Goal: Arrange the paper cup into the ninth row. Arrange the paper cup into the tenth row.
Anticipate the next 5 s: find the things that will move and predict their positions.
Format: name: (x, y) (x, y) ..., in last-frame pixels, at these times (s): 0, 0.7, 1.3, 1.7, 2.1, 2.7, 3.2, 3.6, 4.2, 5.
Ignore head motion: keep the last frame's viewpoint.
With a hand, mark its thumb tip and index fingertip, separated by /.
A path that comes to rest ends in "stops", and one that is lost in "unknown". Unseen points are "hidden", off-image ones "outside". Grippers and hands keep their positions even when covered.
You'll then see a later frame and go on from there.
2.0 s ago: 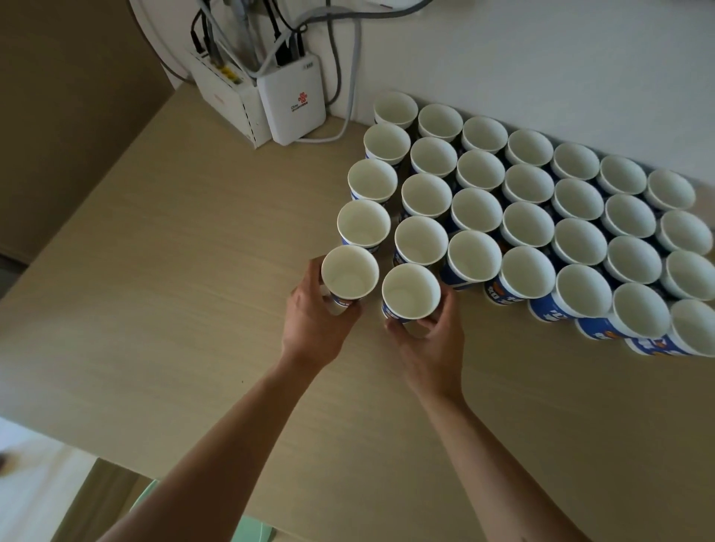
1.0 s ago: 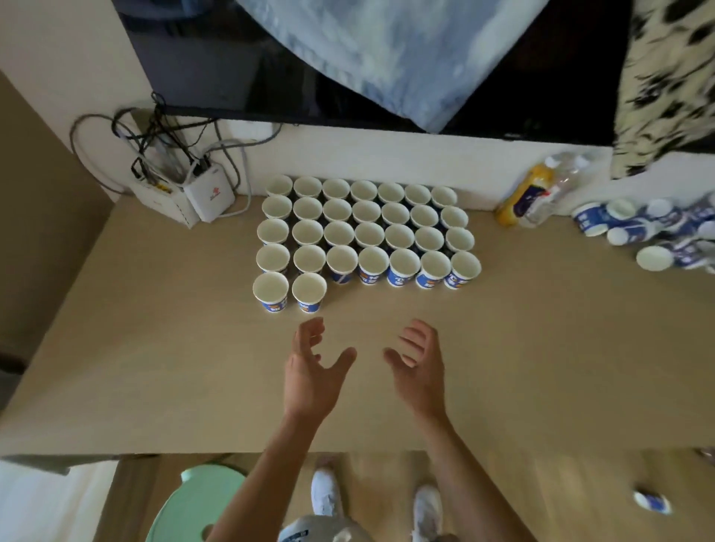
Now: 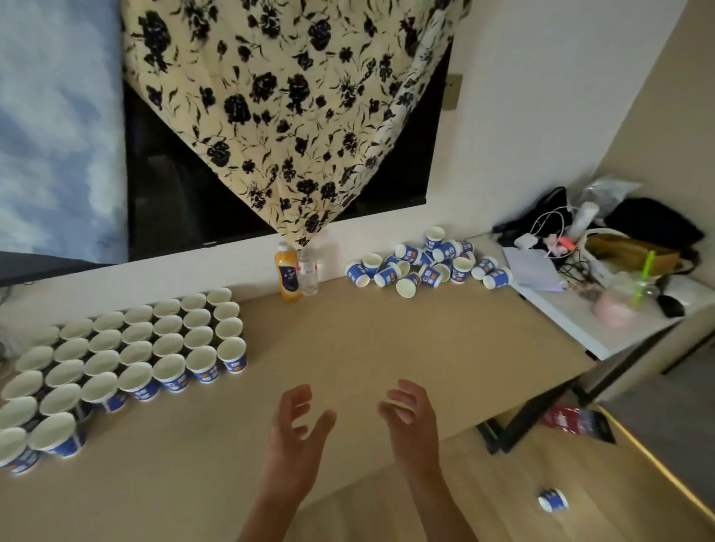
blue and white paper cup: (408, 285) (408, 285) (408, 285) (409, 286) (413, 302) (423, 296) (419, 305) (396, 318) (326, 369) (154, 472)
blue and white paper cup: (433, 275) (433, 275) (433, 275) (433, 275) (433, 275) (433, 275) (420, 278) (409, 292) (364, 333) (226, 403)
left hand: (330, 414)/(313, 394) (383, 331)/(371, 319) (411, 308)/(400, 301) (424, 302)/(412, 296) (426, 309)/(413, 303) (436, 296)/(423, 283) (437, 298)/(415, 297) (417, 312)/(392, 310) (354, 357)/(322, 360) (186, 458)/(138, 465)
right hand: (380, 406)/(395, 385) (405, 350)/(417, 336) (423, 303)/(416, 286) (421, 290)/(404, 274) (418, 309)/(410, 292) (440, 293)/(424, 275) (419, 287)/(421, 266) (408, 299)/(410, 285) (364, 351)/(362, 320) (222, 430)/(225, 388)

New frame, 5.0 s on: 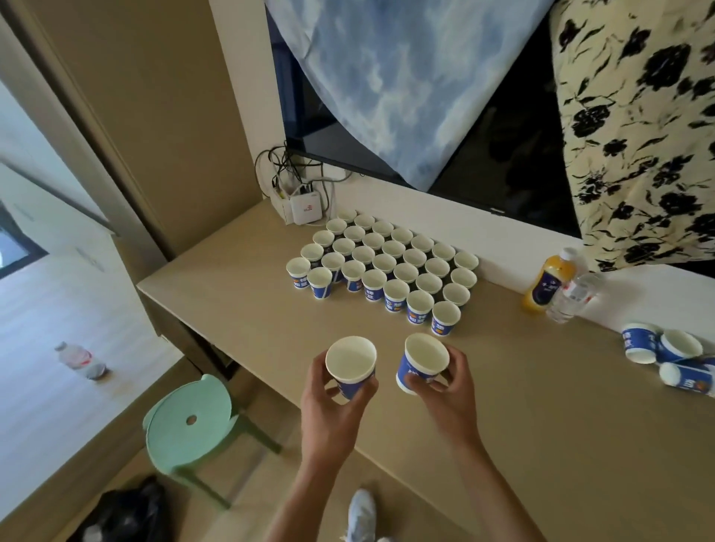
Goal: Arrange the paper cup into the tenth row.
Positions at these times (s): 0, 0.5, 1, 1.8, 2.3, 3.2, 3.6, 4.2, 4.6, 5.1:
blue and white paper cup: (352, 365) (308, 306) (302, 280) (290, 272) (295, 276) (361, 298) (366, 304) stops
blue and white paper cup: (422, 361) (362, 324) (343, 303) (340, 292) stops
left hand: (375, 380)/(349, 353) (326, 322)/(305, 298) (314, 293)/(303, 277) (297, 286)/(291, 270) (300, 289)/(297, 273) (326, 299)/(326, 281) (320, 295)/(320, 284) (325, 300)/(326, 287) (364, 315)/(367, 300) (487, 412)/(490, 387)
right hand: (407, 380)/(430, 349) (348, 337)/(369, 317) (332, 313)/(351, 298) (332, 304)/(346, 290) (335, 305)/(355, 292) (345, 303)/(368, 294) (353, 310)/(374, 300) (360, 326)/(388, 320) (416, 362)/(446, 363) (536, 420)/(568, 422)

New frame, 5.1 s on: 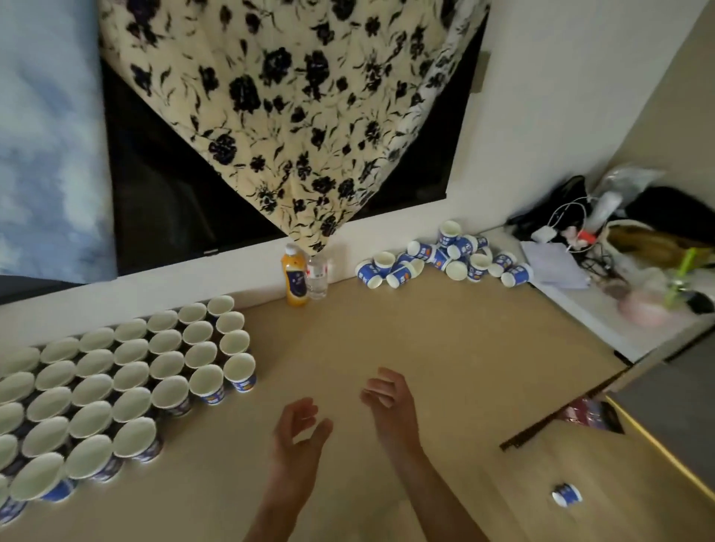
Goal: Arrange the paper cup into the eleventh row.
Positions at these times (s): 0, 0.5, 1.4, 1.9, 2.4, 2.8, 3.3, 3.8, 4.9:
blue and white paper cup: (383, 263) (383, 263) (383, 263) (383, 263) (389, 254) (401, 274) (379, 297) (361, 312) (359, 416)
blue and white paper cup: (369, 274) (369, 274) (369, 274) (369, 274) (369, 274) (369, 274) (365, 272) (363, 284) (385, 367)
left hand: (328, 426)/(315, 406) (400, 410)/(390, 391) (439, 323)/(433, 311) (438, 305)/(424, 303) (415, 315)/(408, 304) (414, 286)/(388, 272) (395, 301)/(374, 294) (380, 317)/(357, 308) (382, 409)/(347, 408)
right hand: (359, 394)/(374, 373) (422, 401)/(430, 386) (443, 304)/(448, 302) (387, 267)/(387, 257) (395, 262)/(393, 261) (410, 269)/(411, 269) (361, 271)/(371, 260) (358, 282)/(367, 271) (393, 392)/(386, 350)

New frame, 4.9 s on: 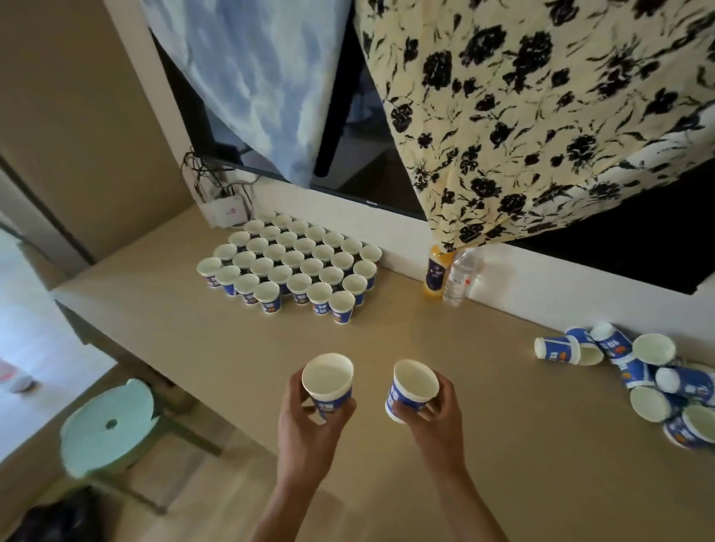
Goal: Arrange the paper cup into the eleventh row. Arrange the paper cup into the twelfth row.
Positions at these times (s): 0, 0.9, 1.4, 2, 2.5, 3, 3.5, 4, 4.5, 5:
blue and white paper cup: (328, 384) (234, 344) (247, 306) (237, 285) (232, 283) (274, 290) (306, 309) (312, 318) stops
blue and white paper cup: (411, 389) (299, 339) (291, 322) (288, 309) (292, 305) stops
left hand: (353, 402)/(325, 370) (252, 360)/(230, 333) (259, 321)/(245, 296) (239, 295)/(238, 278) (234, 292)/(233, 276) (272, 300)/(269, 279) (274, 319)/(277, 291) (245, 316)/(244, 294) (240, 313)/(240, 294) (282, 326)/(289, 308)
right hand: (390, 409)/(418, 374) (284, 354)/(307, 330) (275, 330)/(300, 316) (275, 319)/(299, 306) (280, 317)/(299, 303) (290, 302)/(311, 297) (288, 309)/(312, 299) (295, 322)/(314, 310) (296, 330)/(319, 316) (329, 350)/(355, 349)

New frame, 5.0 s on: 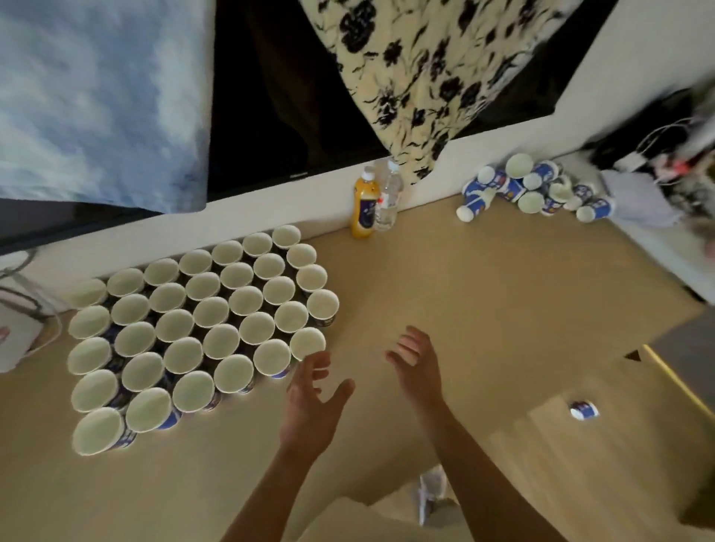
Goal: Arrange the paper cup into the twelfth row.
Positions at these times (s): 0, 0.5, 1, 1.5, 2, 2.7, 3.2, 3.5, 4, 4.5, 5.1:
blue and white paper cup: (595, 209) (595, 209) (595, 209) (595, 209) (595, 209) (599, 210) (637, 193) (630, 189) (627, 204) (619, 215) (589, 280)
blue and white paper cup: (579, 196) (579, 196) (579, 196) (579, 196) (579, 196) (579, 196) (579, 196) (579, 196) (584, 192) (585, 209) (567, 238)
left hand: (351, 383)/(332, 360) (501, 341)/(502, 331) (553, 307)/(552, 299) (582, 247)/(575, 240) (605, 235)/(603, 227) (615, 234)/(612, 227) (657, 202)/(632, 181) (646, 197)/(632, 177) (645, 214)/(632, 194) (647, 219)/(616, 209) (607, 282)/(595, 269)
right hand: (385, 355)/(403, 332) (520, 327)/(534, 308) (568, 313)/(563, 304) (594, 257)/(596, 253) (599, 201)/(599, 213) (594, 202)/(600, 208) (646, 205)/(641, 186) (617, 202)/(618, 194) (593, 176)/(580, 201) (582, 201)/(593, 209) (573, 256)/(572, 229)

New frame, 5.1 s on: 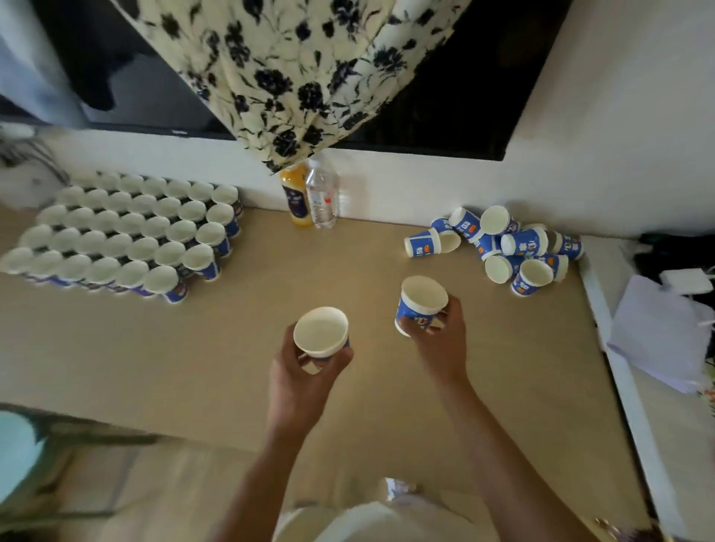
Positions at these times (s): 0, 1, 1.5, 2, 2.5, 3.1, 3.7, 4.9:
blue and white paper cup: (322, 336) (60, 359) (67, 302) (84, 279) (73, 281) outside outside outside
blue and white paper cup: (420, 304) (180, 325) (195, 294) (193, 284) stops
left hand: (349, 353)/(328, 326) (90, 366)/(70, 347) (92, 315)/(75, 295) (105, 294)/(93, 273) (92, 296)/(86, 275) outside (4, 307)/outside (6, 327)/outside
right hand: (400, 324)/(428, 297) (163, 346)/(191, 316) (186, 312)/(205, 288) (191, 301)/(203, 281) (205, 324)/(226, 302) (83, 310)/(89, 294) (0, 304)/(16, 290) (41, 315)/(52, 301)

